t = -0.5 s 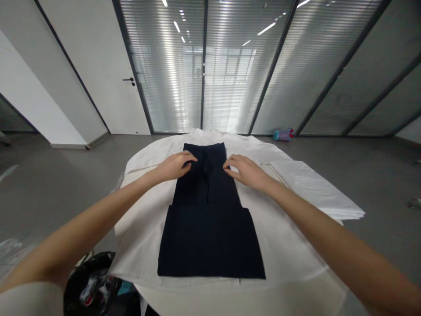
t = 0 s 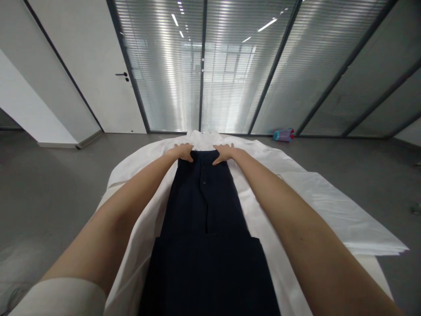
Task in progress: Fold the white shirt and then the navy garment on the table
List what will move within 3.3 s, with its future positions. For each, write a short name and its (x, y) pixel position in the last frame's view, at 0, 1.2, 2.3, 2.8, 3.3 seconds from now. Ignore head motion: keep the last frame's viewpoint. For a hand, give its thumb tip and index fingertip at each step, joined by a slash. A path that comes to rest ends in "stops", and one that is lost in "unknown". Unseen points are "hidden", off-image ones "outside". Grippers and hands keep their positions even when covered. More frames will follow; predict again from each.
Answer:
navy garment: (207, 237) (208, 261) (207, 281) (208, 278) (214, 290)
left hand: (191, 162)/(194, 149) (202, 190)/(204, 179) outside outside outside
right hand: (214, 166)/(211, 148) (206, 193)/(205, 179) outside (210, 247)/(211, 232) (222, 282)/(216, 241)

